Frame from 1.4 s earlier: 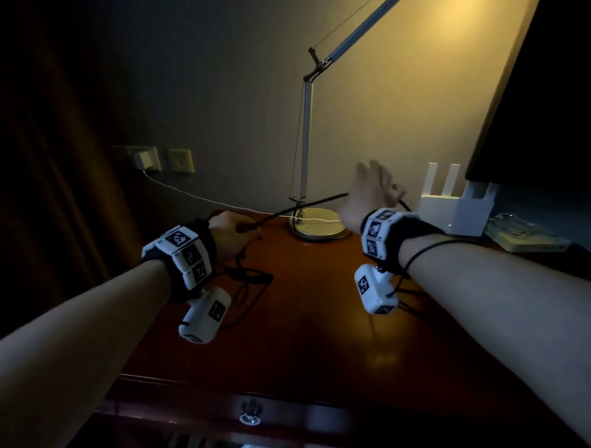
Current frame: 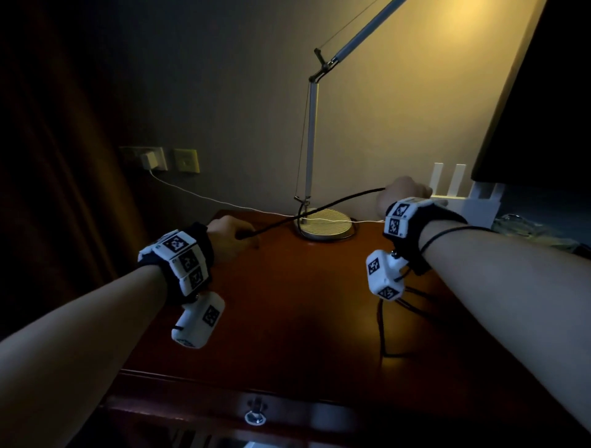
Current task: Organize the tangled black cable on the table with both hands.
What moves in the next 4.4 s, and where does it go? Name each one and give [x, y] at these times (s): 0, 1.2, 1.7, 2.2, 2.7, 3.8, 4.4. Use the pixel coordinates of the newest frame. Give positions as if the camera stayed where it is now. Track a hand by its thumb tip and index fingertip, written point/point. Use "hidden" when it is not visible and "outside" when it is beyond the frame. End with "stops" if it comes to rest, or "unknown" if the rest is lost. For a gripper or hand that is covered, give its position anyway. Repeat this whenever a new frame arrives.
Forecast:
black cable: [312, 212] [266, 227] [285, 235] [280, 228] [290, 236] [285, 211] [284, 215]
left hand: [260, 235]/[262, 239] [273, 233]/[272, 239] [265, 236]/[259, 241] [276, 222]/[273, 232] [259, 215]/[258, 233] [255, 211]/[256, 213] [257, 210]/[261, 210]
right hand: [384, 201]/[388, 203] [270, 232]/[269, 230] [321, 205]/[355, 221] [274, 222]/[269, 216] [338, 223]/[345, 232] [292, 211]/[291, 227] [297, 208]/[304, 226]

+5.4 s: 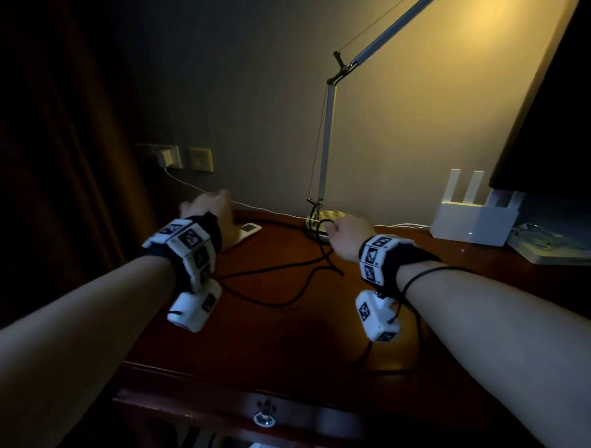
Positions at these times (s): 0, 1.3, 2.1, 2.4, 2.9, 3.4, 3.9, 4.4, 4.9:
black cable: [321, 248] [318, 239] [303, 243] [312, 242] [300, 240] [307, 239] [305, 243] [306, 249] [310, 241]
left hand: [242, 226]/[228, 205] [229, 215]/[217, 200] [289, 231]/[287, 231] [212, 203]/[204, 202] [283, 223]/[284, 221] [247, 230]/[236, 213] [283, 224]/[281, 224] [302, 231]/[306, 226] [259, 192]/[261, 195]
right hand: [328, 220]/[338, 243] [327, 214]/[335, 232] [307, 216]/[311, 230] [332, 217]/[333, 236] [310, 213]/[312, 228] [323, 216]/[328, 229] [317, 218]/[324, 237] [311, 218]/[315, 234] [317, 207]/[323, 232]

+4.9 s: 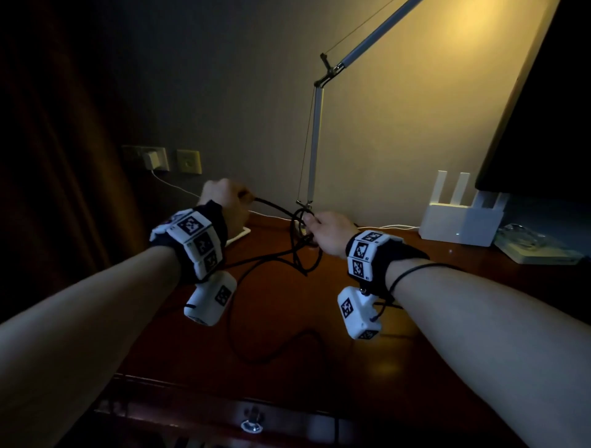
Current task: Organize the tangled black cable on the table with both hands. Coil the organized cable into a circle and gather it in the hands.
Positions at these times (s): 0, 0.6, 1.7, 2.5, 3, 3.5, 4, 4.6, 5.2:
black cable: [297, 245] [294, 259] [313, 247] [309, 245] [296, 258] [292, 251] [314, 259] [270, 236] [282, 223]
left hand: [245, 196]/[247, 198] [287, 230]/[293, 225] [214, 196]/[212, 198] [231, 203]/[227, 194] [300, 229]/[302, 221] [283, 230]/[290, 216] [246, 193]/[248, 196] [276, 209]/[273, 212] [316, 177]/[313, 186]
right hand: [304, 211]/[310, 235] [308, 231]/[307, 237] [326, 235]/[330, 246] [328, 235]/[332, 243] [314, 236]/[307, 232] [308, 229]/[306, 233] [339, 239]/[345, 237] [331, 198]/[329, 214] [314, 201]/[309, 200]

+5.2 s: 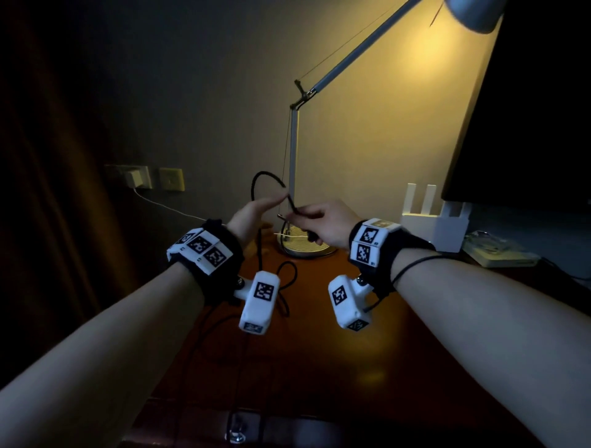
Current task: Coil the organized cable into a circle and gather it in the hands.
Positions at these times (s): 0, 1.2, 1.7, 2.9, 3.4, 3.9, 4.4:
black cable: [260, 236] [277, 237] [279, 235] [285, 234] [286, 234] [286, 238] [284, 230]
left hand: [289, 192]/[288, 200] [263, 188]/[284, 216] [271, 203]/[284, 219] [263, 201]/[283, 205] [265, 200]/[285, 218] [263, 197]/[279, 217] [261, 194]/[277, 212]
right hand: [289, 214]/[285, 214] [286, 243]/[294, 245] [293, 234]/[292, 230] [302, 242]/[307, 241] [293, 244]/[299, 247] [283, 267]/[278, 245] [295, 250]/[293, 251]

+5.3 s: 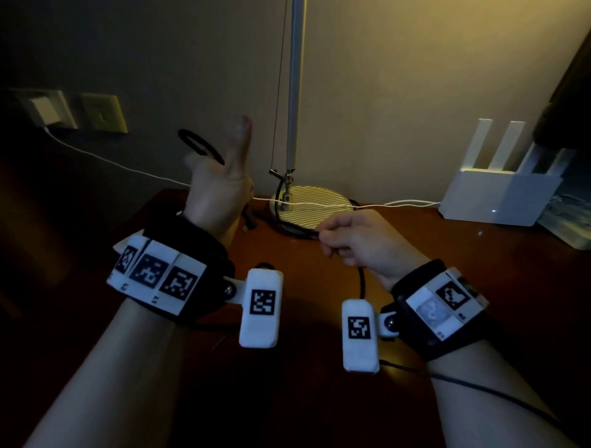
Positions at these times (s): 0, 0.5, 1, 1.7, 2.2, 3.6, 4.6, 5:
black cable: [242, 201] [293, 203] [279, 203] [277, 203] [291, 209] [287, 194] [271, 208] [230, 190]
left hand: [254, 123]/[244, 154] [346, 232]/[324, 198] [278, 205]/[279, 192] [318, 202]/[308, 214] [315, 210]/[320, 226] [317, 174]/[316, 192] [273, 169]/[285, 182] [214, 151]/[229, 163]
right hand: [322, 233]/[315, 238] [304, 229]/[301, 239] [302, 244]/[295, 241] [332, 194]/[316, 178] [331, 192]/[318, 176] [321, 206]/[305, 208] [294, 238]/[278, 233] [292, 279]/[284, 277]

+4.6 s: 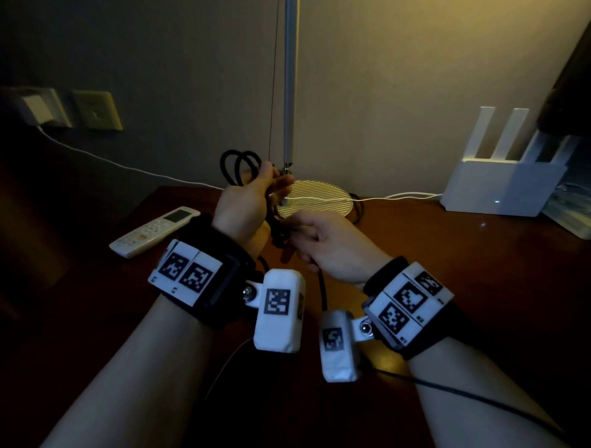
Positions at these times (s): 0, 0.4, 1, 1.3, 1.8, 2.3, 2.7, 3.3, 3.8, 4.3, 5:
black cable: [268, 201] [225, 184] [273, 186] [289, 200] [267, 193] [271, 190] [289, 200] [255, 190] [292, 206] [269, 193] [286, 204]
left hand: [269, 161]/[282, 175] [208, 144]/[224, 157] [310, 166]/[300, 185] [285, 168]/[313, 199] [326, 231]/[303, 183] [299, 179]/[298, 191] [330, 178]/[339, 211] [292, 195]/[271, 182] [324, 217]/[317, 225] [294, 180]/[297, 202] [320, 174]/[318, 203]
right hand: [292, 232]/[275, 227] [291, 274]/[282, 273] [285, 253]/[270, 251] [290, 226]/[283, 214] [319, 201]/[312, 200] [301, 250]/[295, 251] [303, 221]/[305, 203] [324, 201]/[308, 197] [316, 193]/[303, 170] [332, 184]/[319, 176] [310, 198]/[302, 175]

